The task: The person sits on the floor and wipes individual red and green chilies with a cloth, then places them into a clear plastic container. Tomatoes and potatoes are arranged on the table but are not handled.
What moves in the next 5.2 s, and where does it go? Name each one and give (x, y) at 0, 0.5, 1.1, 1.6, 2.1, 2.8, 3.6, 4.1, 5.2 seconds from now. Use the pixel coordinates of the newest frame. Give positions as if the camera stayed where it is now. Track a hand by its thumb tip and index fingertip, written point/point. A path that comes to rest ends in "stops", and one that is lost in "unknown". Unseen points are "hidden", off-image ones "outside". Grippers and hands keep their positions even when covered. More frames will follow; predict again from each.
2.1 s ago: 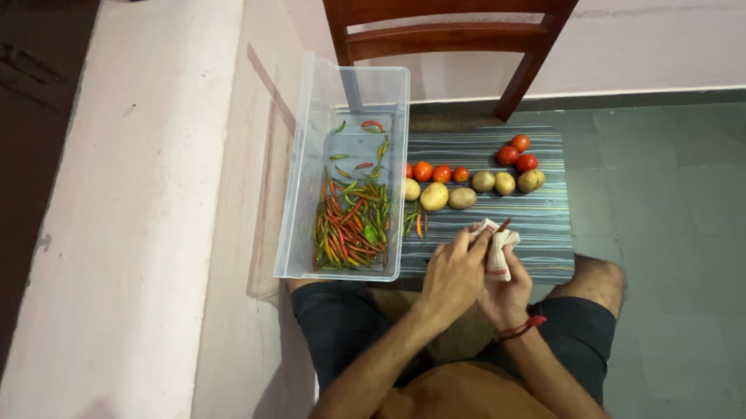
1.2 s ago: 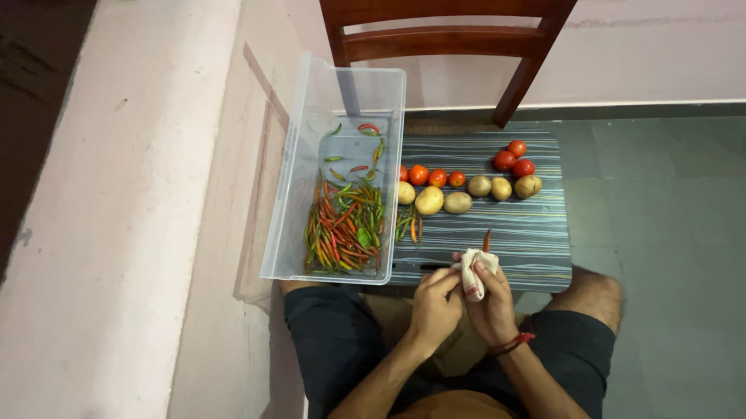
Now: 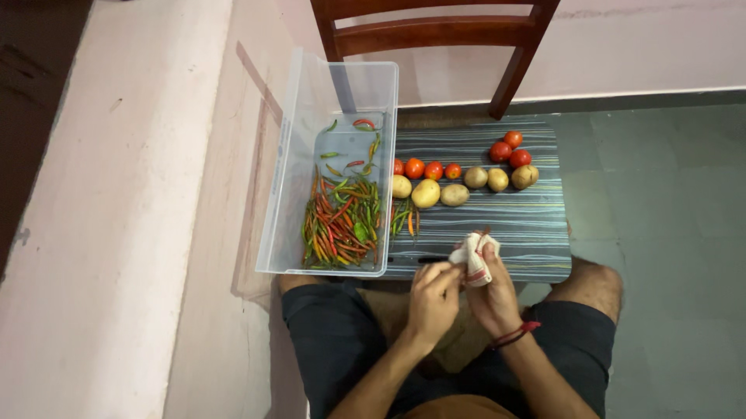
white cloth with red stripes: (474, 257) (473, 253) (472, 256) (465, 266) (482, 256) (471, 254) (476, 258) (468, 263) (498, 264)
orange chili pepper: (479, 244) (479, 242) (478, 238) (472, 238) (471, 273) (461, 269) (465, 256) (472, 257) (462, 253)
right hand: (494, 245)/(469, 238) (488, 240)/(464, 239) (483, 246)/(465, 237) (472, 260)/(453, 248) (495, 246)/(472, 238) (485, 242)/(462, 235) (495, 246)/(463, 235) (477, 253)/(463, 244) (529, 253)/(498, 239)

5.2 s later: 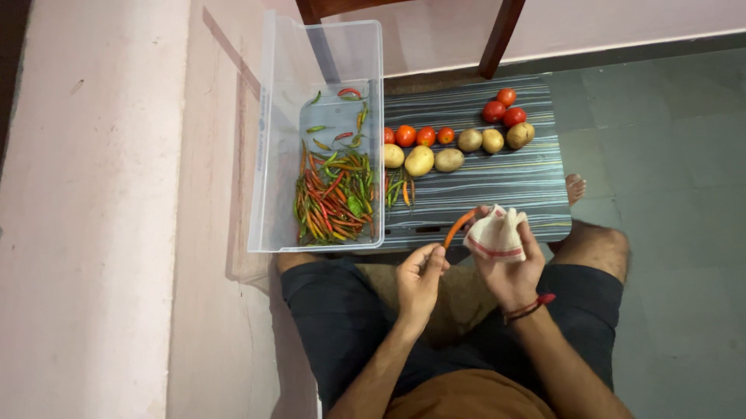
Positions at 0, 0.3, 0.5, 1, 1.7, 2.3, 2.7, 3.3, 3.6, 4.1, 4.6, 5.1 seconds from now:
white cloth with red stripes: (495, 235) (464, 250) (463, 250) (490, 231) (538, 239) (521, 256) (514, 258) (508, 257) (505, 262) (507, 269) (504, 268) (494, 259)
orange chili pepper: (458, 226) (471, 226) (474, 224) (476, 248) (426, 219) (412, 190) stops
left hand: (441, 251)/(446, 248) (454, 259)/(458, 249) (453, 260)/(454, 249) (463, 268)/(463, 262) (421, 239)/(423, 233) (410, 211)/(411, 205) (412, 210)/(405, 200) (451, 299)/(444, 266) (372, 227)/(370, 225) (333, 177)/(332, 175) (331, 182)/(330, 178) (355, 175)/(352, 160)
right hand: (527, 221)/(494, 210) (471, 247)/(449, 229) (471, 239)/(455, 230) (504, 214)/(483, 209) (561, 223)/(541, 212) (540, 241)/(522, 232) (533, 242)/(516, 234) (529, 243)/(507, 233) (534, 241)/(501, 239) (536, 246)/(504, 245) (533, 245)/(502, 244) (521, 257)/(502, 239)

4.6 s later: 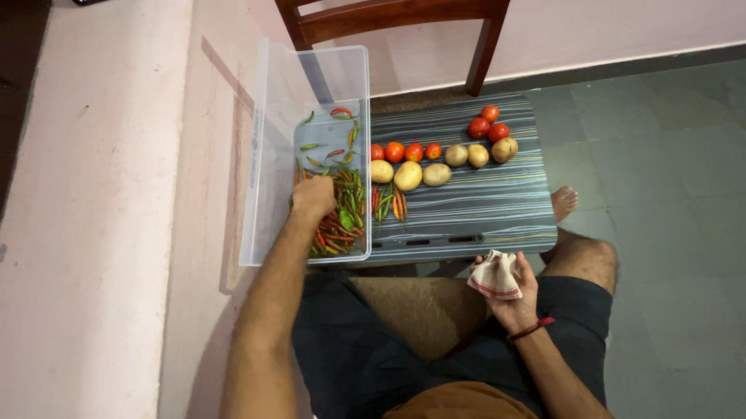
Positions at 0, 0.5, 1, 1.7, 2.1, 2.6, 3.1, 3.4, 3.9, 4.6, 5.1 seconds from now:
white cloth with red stripes: (495, 276) (484, 267) (479, 257) (463, 268) (459, 269) (469, 260) (455, 269) (470, 258) (457, 265) (459, 264) (468, 253)
red chili pepper: hidden (346, 173) (479, 244) (468, 254) (461, 243) (459, 266) (460, 247) (460, 271) (465, 246) (466, 248) (457, 266)
left hand: (325, 196)/(325, 193) (342, 188)/(340, 174) (462, 266)/(475, 247) (450, 281)/(443, 265) (444, 282)/(446, 258) (450, 284)/(448, 257) (437, 280)/(440, 256) (449, 286)/(451, 267) (437, 276)/(437, 255) (435, 274)/(442, 259) (444, 282)/(447, 267)
right hand: (523, 252)/(493, 253) (511, 264)/(492, 248) (495, 260)/(481, 242) (473, 267)/(452, 254) (469, 264)/(449, 256) (481, 251)/(465, 242) (465, 266)/(450, 254) (484, 251)/(463, 239) (468, 261)/(452, 249) (470, 259)/(451, 245) (485, 246)/(466, 232)

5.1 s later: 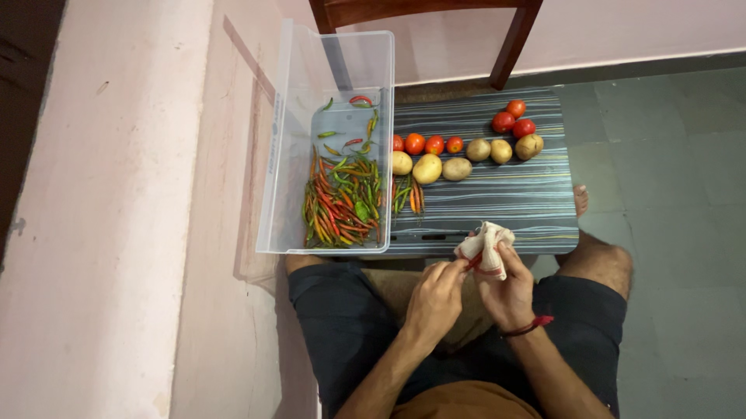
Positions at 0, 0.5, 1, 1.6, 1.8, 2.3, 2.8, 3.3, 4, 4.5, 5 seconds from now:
white cloth with red stripes: (486, 249) (479, 258) (481, 253) (485, 246) (479, 249) (477, 248) (469, 259) (484, 242) (471, 251) (472, 259) (476, 255)
red chili pepper: (474, 262) (484, 237) (486, 238) (475, 264) (475, 258) (477, 242) (478, 226) (472, 257) (479, 230) stops
left hand: (460, 276)/(464, 262) (458, 272)/(464, 252) (457, 272)/(463, 250) (463, 277)/(464, 254) (459, 269)/(458, 246) (461, 276)/(461, 252) (454, 260)/(458, 236) (465, 269)/(459, 246) (458, 271)/(456, 263) stops
right hand: (504, 243)/(484, 227) (488, 254)/(469, 240) (494, 250)/(475, 233) (499, 239)/(479, 227) (493, 244)/(473, 227) (489, 242)/(469, 229) (478, 254)/(462, 238) (497, 234)/(477, 221) (483, 244)/(469, 230) stops

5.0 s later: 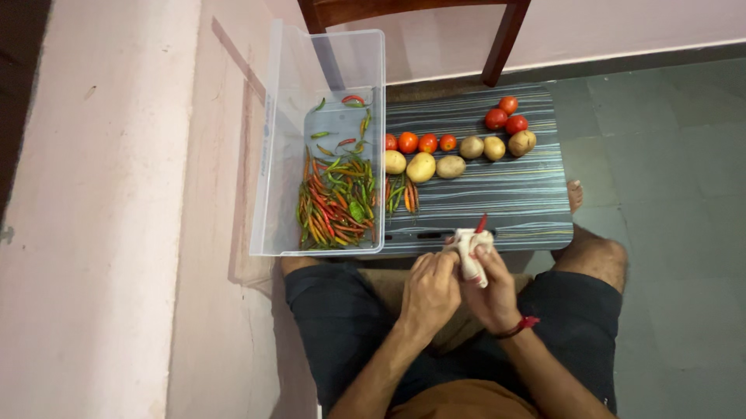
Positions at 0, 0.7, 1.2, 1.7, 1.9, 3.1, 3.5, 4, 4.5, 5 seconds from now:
white cloth with red stripes: (472, 254) (473, 251) (483, 245) (472, 247) (482, 236) (475, 253) (487, 247) (477, 250) (472, 258) (474, 257)
red chili pepper: (480, 227) (481, 226) (474, 265) (473, 258) (473, 255) (484, 229) (477, 264) (482, 233) stops
left hand: (451, 268)/(456, 260) (457, 269)/(459, 266) (465, 279)/(466, 278) (461, 276)/(461, 277) (461, 275)/(459, 275) (464, 267)/(470, 261) (468, 276)/(474, 268) (469, 272)/(473, 265) (464, 268)/(469, 259) (466, 266)/(469, 257)
right hand: (481, 246)/(461, 233) (485, 244)/(464, 233) (498, 234)/(480, 222) (484, 237)/(469, 226) (497, 224)/(481, 214) (490, 247)/(468, 232) (503, 236)/(482, 226) (489, 243)/(472, 227) (481, 252)/(466, 236) (483, 249)/(465, 235)

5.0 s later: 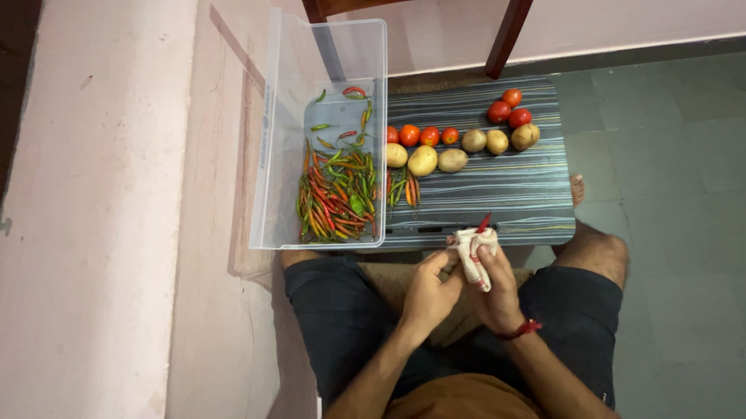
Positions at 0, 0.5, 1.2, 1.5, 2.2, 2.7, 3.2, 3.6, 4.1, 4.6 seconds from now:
white cloth with red stripes: (474, 255) (480, 249) (471, 251) (469, 243) (474, 239) (469, 248) (464, 254) (469, 249) (472, 246) (476, 243)
right hand: (484, 247)/(466, 232) (492, 240)/(474, 227) (481, 243)/(463, 229) (483, 231)/(466, 224) (488, 226)/(468, 220) (479, 236)/(462, 226) (474, 243)/(456, 232) (479, 237)/(457, 228) (484, 236)/(463, 225) (490, 230)/(469, 222)

